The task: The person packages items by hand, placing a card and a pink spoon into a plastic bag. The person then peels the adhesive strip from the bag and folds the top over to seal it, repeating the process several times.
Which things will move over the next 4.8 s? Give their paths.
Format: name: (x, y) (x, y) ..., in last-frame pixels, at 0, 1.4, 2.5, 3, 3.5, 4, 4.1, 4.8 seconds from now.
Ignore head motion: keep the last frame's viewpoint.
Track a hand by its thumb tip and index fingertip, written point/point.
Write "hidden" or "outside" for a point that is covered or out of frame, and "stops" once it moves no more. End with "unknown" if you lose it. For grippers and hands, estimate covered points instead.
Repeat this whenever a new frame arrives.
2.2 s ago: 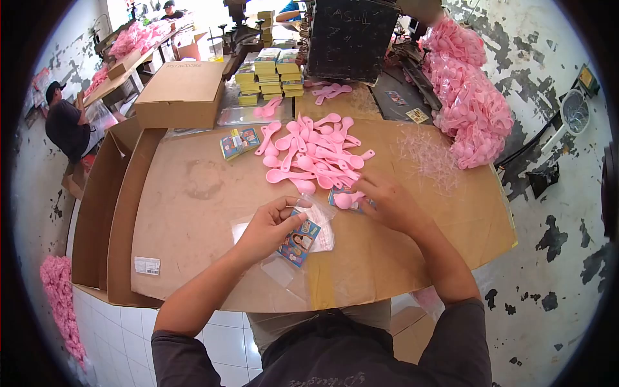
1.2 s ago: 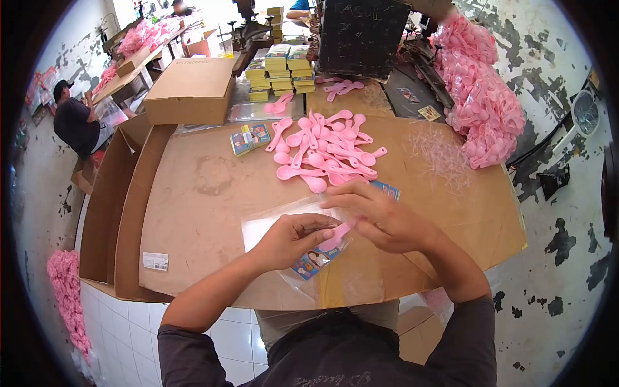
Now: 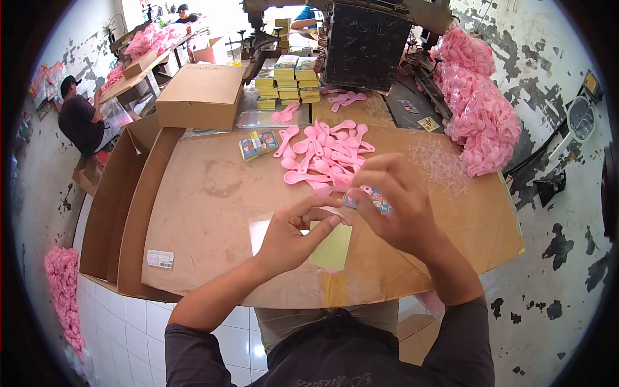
clear plastic bag: (332, 242) (315, 232) (328, 223) (328, 224) (331, 225) (334, 228) (333, 229) (329, 222)
blue picture card with yellow back: (331, 246) (314, 236) (327, 226) (328, 227) (331, 227) (333, 229) (332, 230) (328, 222)
pink plastic spoon: hidden (316, 254) (333, 244) (333, 245) (335, 244) (338, 248) (338, 249) (335, 243)
left hand: (336, 224)/(340, 203) (320, 209)/(320, 191) (319, 206)/(325, 198) (319, 207)/(323, 200) (315, 210)/(320, 202) (313, 215)/(323, 206) (314, 216)/(322, 207) (313, 204)/(317, 194)
right hand: (357, 194)/(356, 184) (363, 219)/(361, 209) (363, 200)/(359, 185) (342, 204)/(337, 199) (348, 203)/(341, 199) (352, 211)/(345, 206) (353, 211)/(346, 206) (345, 220)/(338, 212)

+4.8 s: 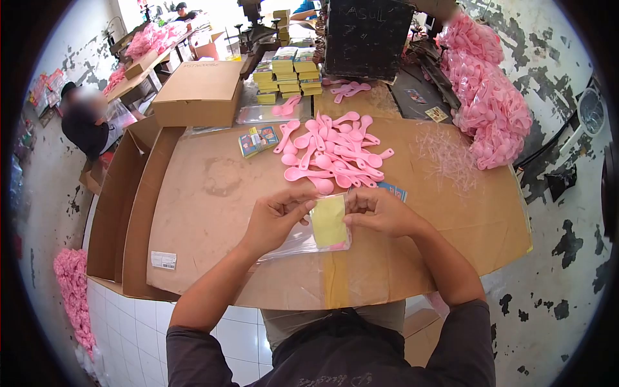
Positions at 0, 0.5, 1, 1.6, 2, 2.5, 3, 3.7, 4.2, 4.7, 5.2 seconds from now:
clear plastic bag: (330, 222) (176, 129) hidden hidden hidden hidden hidden hidden hidden hidden hidden
blue picture card with yellow back: (329, 222) (167, 131) hidden hidden hidden hidden hidden hidden hidden hidden hidden
pink plastic spoon: (337, 244) (194, 121) hidden hidden hidden hidden hidden hidden hidden hidden hidden
clear plastic bag: hidden (299, 231) (305, 231) (297, 232) (295, 228) (312, 234) (314, 252) (317, 249) (315, 244) (316, 248) (315, 250)
blue picture card with yellow back: hidden (366, 195) (376, 188) (379, 175) (354, 204) (350, 215) (350, 221) (327, 236) (323, 229) (324, 237) (325, 238)
pink plastic spoon: hidden hidden hidden hidden hidden hidden hidden hidden (373, 166) (329, 204) (357, 189)
left hand: (312, 204)/(316, 193) (164, 154)/(168, 139) (306, 215)/(303, 198) (309, 213)/(306, 206) (308, 206)/(310, 205) (326, 225)/(329, 215) (331, 233)/(335, 212) (327, 227)/(329, 210) (323, 215)/(328, 205) (329, 227)/(330, 209) (330, 228)/(333, 203)
right hand: (347, 220)/(340, 211) (383, 185)/(384, 169) (384, 196)/(384, 169) (394, 181)/(392, 171) (367, 199)/(362, 187) (364, 205)/(357, 194) (356, 213)/(354, 195) (380, 168)/(377, 154) (368, 164)/(361, 149) (341, 208)/(332, 198) (358, 191)/(357, 150)

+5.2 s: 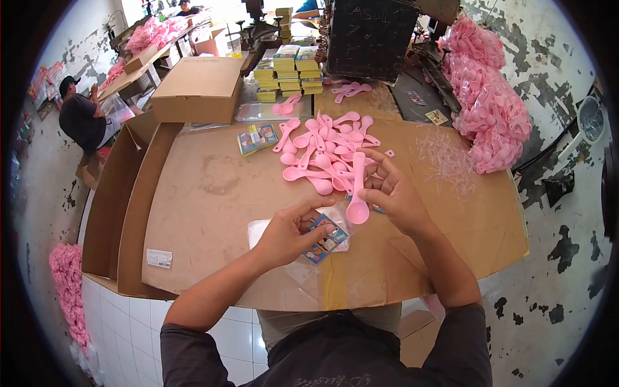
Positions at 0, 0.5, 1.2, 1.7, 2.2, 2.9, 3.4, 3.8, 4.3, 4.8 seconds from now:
clear plastic bag: (313, 252) (318, 248) (341, 229) (341, 230) (331, 244) (331, 238) (335, 230) (340, 230) (340, 234) (337, 221)
blue picture card with yellow back: (324, 239) (328, 242) (335, 241) (341, 240) (332, 251) (330, 243) (335, 232) (340, 233) (339, 236) (337, 220)
pink plastic spoon: (358, 191) (328, 233) (342, 224) (344, 217) hidden hidden (333, 250) (338, 253) (337, 257) (339, 243)
left hand: (330, 229)/(333, 204) (325, 219)/(333, 210) (335, 240)/(346, 210) (328, 221)/(337, 204) (332, 232)/(331, 200) (322, 209)/(324, 188) (323, 210)/(329, 194) (322, 215)/(330, 204) (317, 220)/(327, 208) (321, 207)/(326, 187)
right hand: (359, 193)/(359, 151) (345, 209)/(341, 185) (367, 215)/(365, 205) (350, 197)/(347, 188) (339, 213)/(341, 198) (466, 157)/(465, 139) (348, 219)/(338, 205) (354, 209)/(347, 203) (359, 214)/(350, 209) (354, 220)/(345, 206)

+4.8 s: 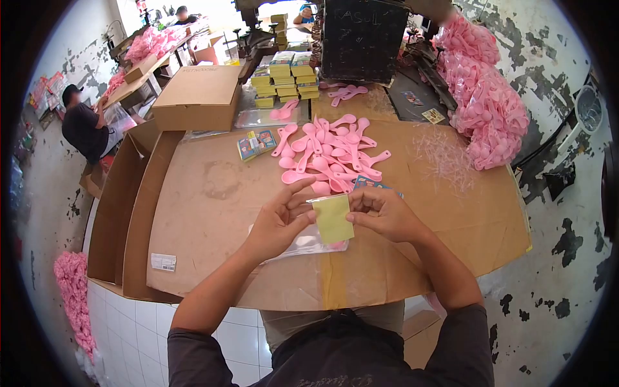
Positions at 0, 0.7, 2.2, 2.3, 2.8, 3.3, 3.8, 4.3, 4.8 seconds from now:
clear plastic bag: (333, 221) (125, 196) hidden hidden hidden hidden hidden hidden hidden
blue picture card with yellow back: (333, 220) (123, 197) hidden hidden hidden hidden hidden hidden hidden
pink plastic spoon: (336, 242) (130, 190) hidden hidden hidden hidden hidden hidden hidden
clear plastic bag: hidden (300, 234) (304, 235) (305, 245) (306, 247) (308, 238) (311, 242) (318, 247) (341, 244)
blue picture card with yellow back: hidden (375, 198) (348, 208) (342, 216) (318, 237) (315, 230) (315, 237) (323, 247) (346, 244)
pink plastic spoon: hidden hidden hidden hidden hidden hidden (354, 198) (318, 245) (343, 246)
left hand: (317, 207)/(321, 188) (287, 197)/(283, 177) (319, 220)/(317, 194) (323, 225)/(323, 198) (323, 225)/(327, 205) (318, 216)/(322, 205) (319, 219)/(325, 208) (323, 231)/(335, 217) (321, 240)/(329, 203)
right hand: (350, 219)/(341, 206) (384, 195)/(387, 184) (361, 202)/(357, 183) (355, 206)/(350, 189) (354, 194)/(354, 189) (371, 154)/(365, 146) (384, 189)/(382, 190) (348, 220)/(322, 196) (360, 213)/(351, 208)

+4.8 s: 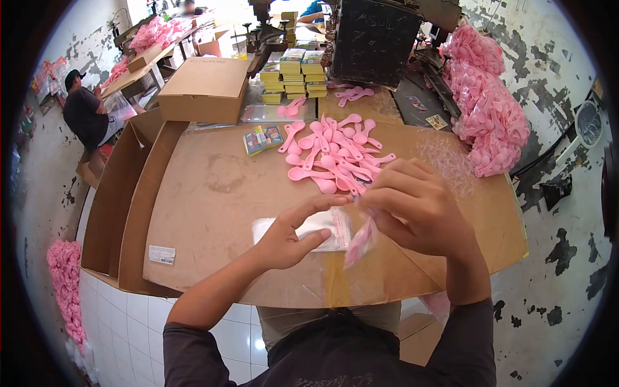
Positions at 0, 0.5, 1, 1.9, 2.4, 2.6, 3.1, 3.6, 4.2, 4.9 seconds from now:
clear plastic bag: (361, 239) (343, 242) (333, 250) (340, 229) (342, 226) (343, 225) (346, 229) (339, 223) (129, 134) hidden
blue picture card with yellow back: (363, 240) (343, 247) (333, 256) (340, 231) (342, 228) (342, 227) (346, 230) (339, 222) (129, 142) hidden
pink plastic spoon: (359, 242) hidden hidden (336, 250) (337, 247) (340, 248) (342, 250) (249, 195) (136, 113) hidden
blue picture card with yellow back: hidden hidden hidden hidden hidden hidden hidden hidden (378, 195) (385, 174)
left hand: (331, 237)/(341, 200) (340, 225)/(345, 200) (336, 230)/(338, 201) (327, 209)/(337, 206) (325, 210)/(329, 200) (323, 212)/(328, 203) (322, 219)/(329, 210) (324, 209)/(325, 194) (173, 147)/(189, 129) (311, 213)/(308, 206)
right hand: (376, 210)/(368, 205) (361, 195)/(358, 185) (345, 201)/(346, 193) (352, 219)/(346, 203) (357, 206)/(351, 202) (359, 207)/(352, 202) (363, 210)/(357, 206) (353, 221)/(345, 206) (387, 201)/(387, 183) (399, 179)/(397, 169)

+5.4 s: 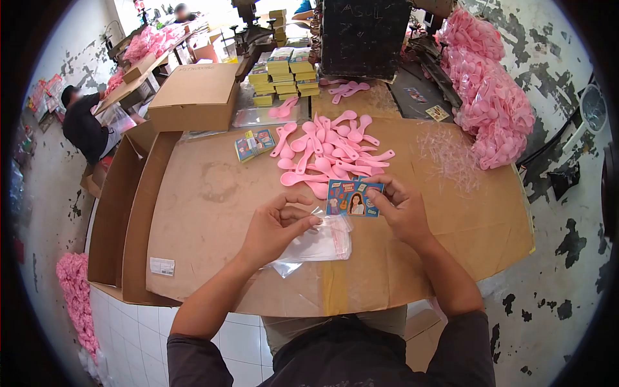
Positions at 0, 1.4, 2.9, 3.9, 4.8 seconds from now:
clear plastic bag: (302, 245) (307, 260) (308, 258) (345, 241) (329, 266)
blue picture card with yellow back: (354, 198) (332, 232) (313, 249) hidden (327, 277)
pink plastic spoon: hidden hidden (350, 208) (350, 250) hidden
left hand: (314, 219)/(310, 204) (328, 243)/(329, 213) (324, 237)/(323, 207) (334, 267)/(339, 210) (335, 255)/(336, 215)
right hand: (368, 195)/(364, 187) (345, 222)/(346, 212) (372, 194)/(369, 182) (364, 229)/(362, 222) (343, 226)/(341, 211)

